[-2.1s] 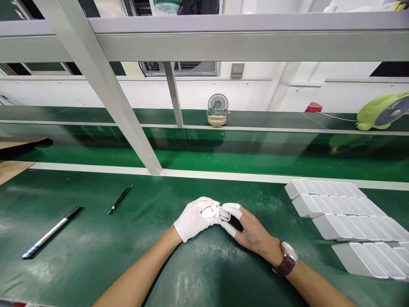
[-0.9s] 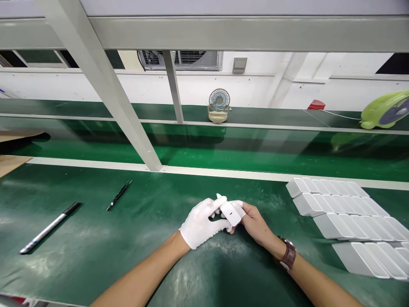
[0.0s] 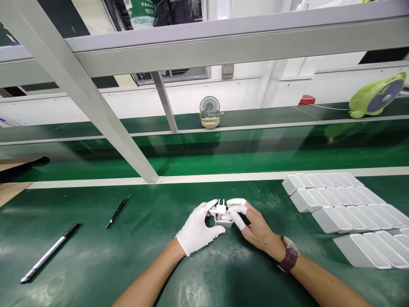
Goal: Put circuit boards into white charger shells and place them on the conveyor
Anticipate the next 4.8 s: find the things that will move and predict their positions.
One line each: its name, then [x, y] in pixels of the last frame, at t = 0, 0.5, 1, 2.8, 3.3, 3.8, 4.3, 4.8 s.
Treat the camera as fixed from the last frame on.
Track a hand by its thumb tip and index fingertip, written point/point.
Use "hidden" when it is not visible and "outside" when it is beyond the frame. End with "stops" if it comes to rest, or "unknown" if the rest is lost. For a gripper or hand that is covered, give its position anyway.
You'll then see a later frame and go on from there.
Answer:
white charger assembly with plug: [222, 215] [217, 207] [193, 170] [160, 154] stops
white charger shell: [361, 251] [361, 251] [361, 251] [362, 240] [256, 184] [213, 196] [213, 198] [211, 200]
left hand: [219, 227]/[218, 200] [214, 212]/[213, 206] [194, 172]/[191, 171] outside/[369, 270] [263, 199]/[268, 197] [214, 198]/[212, 188] [218, 203]/[214, 188] [218, 206]/[210, 190]
right hand: [234, 215]/[228, 210] [233, 218]/[222, 210] [229, 223]/[222, 219] [221, 218]/[222, 212] [225, 220]/[225, 215] [230, 224]/[223, 218] stops

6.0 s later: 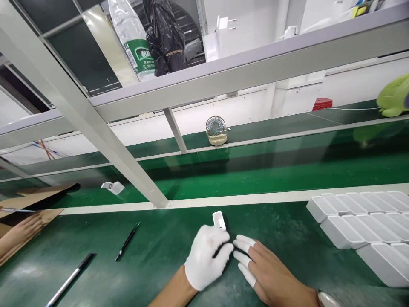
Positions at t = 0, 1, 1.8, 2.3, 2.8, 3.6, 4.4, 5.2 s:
left hand: [227, 246]/[229, 241] [235, 252]/[233, 267] [234, 252]/[234, 266] [234, 253]/[232, 266] [236, 254]/[236, 267] [222, 234]/[216, 215] [225, 238]/[222, 218] [220, 236]/[219, 214]
right hand: [247, 270]/[241, 265] [249, 273]/[245, 277] [246, 274]/[244, 277] [246, 273]/[243, 275] [246, 274]/[243, 276] [244, 273]/[235, 267] stops

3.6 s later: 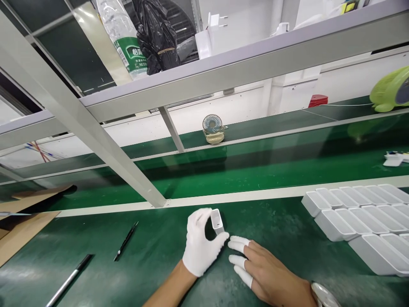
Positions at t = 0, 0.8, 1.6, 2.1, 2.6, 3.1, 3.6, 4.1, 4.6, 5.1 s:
circuit board with wired white plug: [396, 159] [396, 159] [396, 159] [396, 159] [396, 159] [396, 159] [396, 159] [396, 159] [396, 159] [246, 193]
left hand: [219, 231]/[213, 213] [222, 235]/[219, 216] [217, 233]/[216, 212] [216, 231]/[212, 208] [248, 278]/[239, 286] [247, 275]/[235, 282] [242, 261]/[232, 273] [222, 234]/[215, 218] [222, 227]/[210, 203] [223, 229]/[211, 206]
right hand: [241, 268]/[232, 263] [242, 269]/[233, 263] [240, 269]/[233, 263] [241, 268]/[232, 263] [252, 274]/[242, 271] [253, 276]/[240, 269] [248, 272]/[238, 265] [238, 268]/[230, 259] [250, 199]/[250, 192] [250, 187]/[251, 188]

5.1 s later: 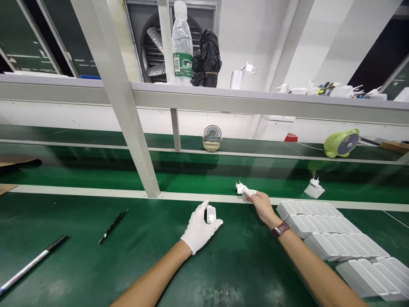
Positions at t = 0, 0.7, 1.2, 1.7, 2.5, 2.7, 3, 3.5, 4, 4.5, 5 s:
white charger shell: [211, 215] [212, 213] [213, 216] [221, 225] [224, 231] [224, 232] [224, 233] [225, 233] [230, 233] stops
circuit board with wired white plug: [245, 190] [252, 217] [252, 212] [253, 217] [245, 220] [245, 220] [244, 221] [242, 222] [243, 223] [235, 210] [236, 214]
left hand: [218, 220]/[208, 201] [218, 220]/[209, 201] [218, 227]/[212, 206] [222, 232]/[223, 209] [226, 237]/[230, 217] [227, 237]/[230, 217] [227, 237]/[230, 219] [226, 236]/[230, 219] [232, 240]/[233, 226] [228, 233]/[227, 232] [231, 234]/[229, 234]
right hand: [242, 190]/[242, 192] [243, 233]/[245, 207] [247, 225]/[247, 210] [249, 237]/[248, 219] [245, 244]/[243, 222] [245, 243]/[242, 221] [245, 244]/[241, 221] [245, 243]/[241, 222] [245, 248]/[244, 221] [243, 244]/[236, 228] [241, 247]/[233, 234]

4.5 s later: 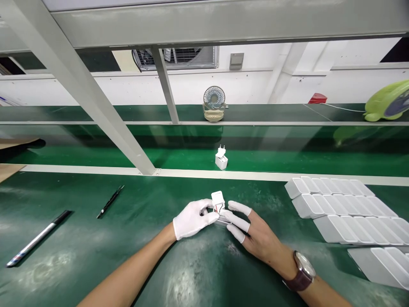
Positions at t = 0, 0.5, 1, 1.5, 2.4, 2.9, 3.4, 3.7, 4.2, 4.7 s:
left hand: [218, 215]/[220, 212] [222, 217]/[221, 214] [212, 211]/[219, 203] [217, 212]/[219, 199] [214, 204]/[219, 206] [214, 205]/[219, 208] [214, 204]/[219, 203] [214, 205]/[219, 204] [216, 207]/[221, 203] [218, 217]/[220, 205]
right hand: [235, 227]/[227, 213] [232, 229]/[223, 218] [230, 225]/[219, 215] [227, 220]/[218, 211] [229, 221]/[225, 211] [228, 223]/[227, 206] [228, 223]/[224, 208] [228, 222]/[221, 208] [226, 221]/[218, 209] [226, 220]/[219, 211]

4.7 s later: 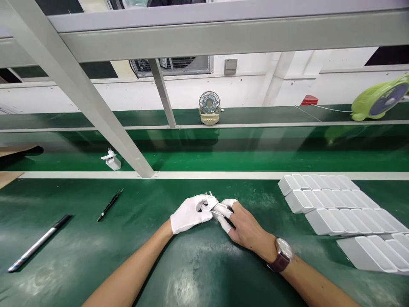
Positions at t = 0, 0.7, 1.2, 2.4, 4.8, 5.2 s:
white charger shell: [221, 211] [217, 207] [221, 211] [208, 196] [145, 153] [145, 153]
circuit board with wired white plug: [212, 203] [213, 200] [219, 203] [210, 192] [156, 149] [156, 149]
white charger shell: [366, 255] [366, 255] [366, 255] [366, 255] [215, 189] [210, 198]
left hand: [215, 215]/[216, 204] [211, 214]/[215, 195] [221, 223]/[217, 194] [209, 200]/[206, 193] [221, 199]/[216, 203] [209, 205]/[204, 211]
right hand: [222, 219]/[215, 210] [226, 217]/[217, 208] [229, 206]/[221, 199] [221, 240]/[210, 233] [216, 242]/[218, 240] [216, 246]/[213, 240]

